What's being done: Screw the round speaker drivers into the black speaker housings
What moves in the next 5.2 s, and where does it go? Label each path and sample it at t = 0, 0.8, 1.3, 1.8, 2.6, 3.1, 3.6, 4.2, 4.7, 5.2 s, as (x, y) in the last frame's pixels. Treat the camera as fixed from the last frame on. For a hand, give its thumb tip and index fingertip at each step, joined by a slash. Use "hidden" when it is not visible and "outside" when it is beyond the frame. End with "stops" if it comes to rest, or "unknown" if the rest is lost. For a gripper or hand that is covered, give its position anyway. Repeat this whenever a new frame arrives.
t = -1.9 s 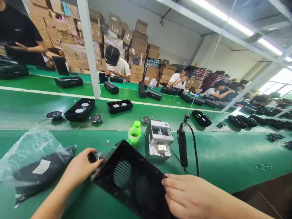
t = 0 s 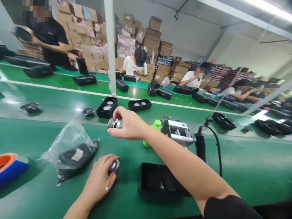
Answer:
round speaker driver with red wire: (113, 165) (141, 170) (162, 173) (161, 173) (161, 174) (164, 175) (164, 175) hidden hidden hidden
round speaker driver with red wire: (115, 124) (180, 180) (173, 181) (171, 179) (171, 180) (173, 179) (173, 179) (171, 183) stops
black electric screwdriver: (200, 147) (200, 147) (200, 147) (200, 147) (200, 147) (200, 147) (231, 140) (210, 134) (217, 147) (211, 146)
right hand: (105, 133)/(110, 119) (178, 190)/(172, 177) (173, 190)/(171, 180) (172, 190)/(169, 178) (175, 189)/(168, 177) (198, 153)/(203, 143) (239, 139)/(214, 129) (213, 138)/(191, 124) (245, 151)/(214, 143) (229, 151)/(210, 145)

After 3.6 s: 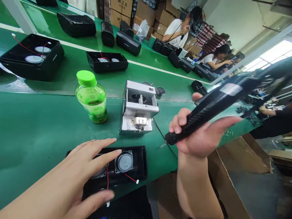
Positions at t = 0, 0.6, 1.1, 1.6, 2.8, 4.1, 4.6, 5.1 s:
black electric screwdriver: (210, 108) (183, 95) (191, 132) (179, 126) (162, 123) (162, 138) (148, 131) (151, 135)
right hand: (219, 106)/(188, 94) (184, 107)/(155, 84) (250, 135)/(184, 116) (207, 130)/(176, 120) (188, 132)/(160, 121) (187, 158)/(155, 118) (168, 146)/(150, 123) (206, 160)/(145, 134)

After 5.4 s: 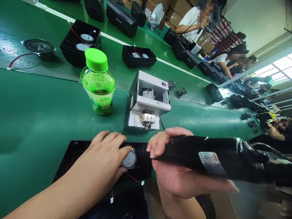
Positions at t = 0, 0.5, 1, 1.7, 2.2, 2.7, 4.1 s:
round speaker driver with red wire: (129, 159) (129, 159) (143, 137) (142, 80) (165, 66) (155, 73) (126, 163)
black electric screwdriver: (198, 155) (212, 159) hidden outside (243, 64) (205, 71) (238, 132)
left hand: (118, 162)/(129, 153) (119, 162)/(131, 155) (143, 144)/(150, 126) (139, 75)/(148, 70) (160, 65)/(178, 54) (155, 70)/(164, 66) (120, 168)/(129, 158)

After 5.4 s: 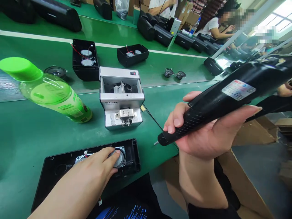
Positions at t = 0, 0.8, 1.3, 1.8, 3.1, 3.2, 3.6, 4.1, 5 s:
black electric screwdriver: (214, 102) hidden hidden (145, 131) (153, 144) (155, 139) (159, 129) (159, 132) hidden
left hand: (109, 164)/(119, 156) (105, 162)/(116, 153) (110, 163)/(117, 155) (109, 165)/(116, 155) (110, 163)/(116, 156) (109, 164)/(115, 156) (110, 164)/(116, 156) (109, 165)/(115, 157) (116, 155)/(121, 160)

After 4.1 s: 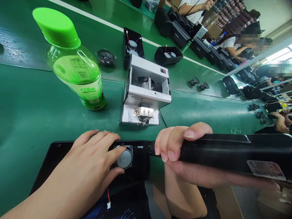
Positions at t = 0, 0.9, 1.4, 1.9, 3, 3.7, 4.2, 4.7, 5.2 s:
black electric screwdriver: (224, 153) hidden hidden hidden hidden hidden hidden hidden (213, 212)
left hand: (113, 162)/(122, 155) (127, 155)/(131, 161) (135, 162)/(134, 169) (118, 159)/(128, 147) (118, 163)/(125, 153) (118, 159)/(124, 151) (117, 162)/(125, 151) stops

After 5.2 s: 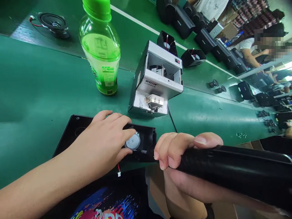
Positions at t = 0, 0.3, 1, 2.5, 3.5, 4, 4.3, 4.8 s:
black electric screwdriver: (226, 167) (223, 196) hidden hidden hidden (180, 106) hidden hidden
left hand: (124, 145)/(132, 138) (124, 146)/(132, 138) (128, 144)/(132, 138) (131, 141)/(132, 152) (128, 162)/(128, 159) (128, 161)/(127, 156) (90, 144)/(100, 123) (91, 143)/(101, 130)
right hand: (269, 185)/(200, 144) (196, 176)/(177, 171) unknown

